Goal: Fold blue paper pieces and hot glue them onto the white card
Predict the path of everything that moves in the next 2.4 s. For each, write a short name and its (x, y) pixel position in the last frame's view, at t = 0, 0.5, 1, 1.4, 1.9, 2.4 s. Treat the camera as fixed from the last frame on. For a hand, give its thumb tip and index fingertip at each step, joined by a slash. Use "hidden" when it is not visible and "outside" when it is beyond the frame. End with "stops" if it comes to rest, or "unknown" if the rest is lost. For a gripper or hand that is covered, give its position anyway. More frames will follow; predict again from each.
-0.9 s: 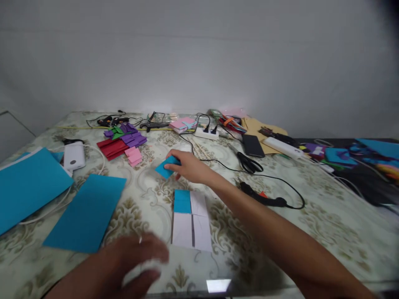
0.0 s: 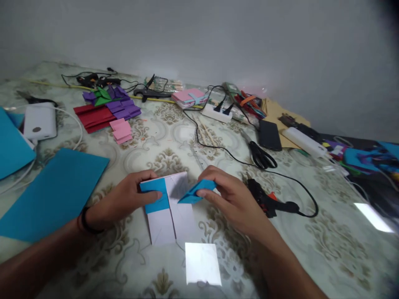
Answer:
small folded blue paper piece: (197, 192) (188, 211) (187, 207) (187, 204) stops
white folded card with blue square: (170, 208) (169, 211) (170, 214) (170, 215) (170, 216) (171, 218)
left hand: (162, 194)/(156, 194) (163, 195)/(159, 192) (164, 198)/(161, 197) (165, 199)/(164, 196) (165, 200)/(165, 199) (166, 202)/(166, 200)
right hand: (196, 188)/(198, 194) (186, 212)/(190, 213) (184, 208)/(188, 207) (185, 203)/(187, 203) (186, 202)/(186, 203) (184, 202)/(182, 202)

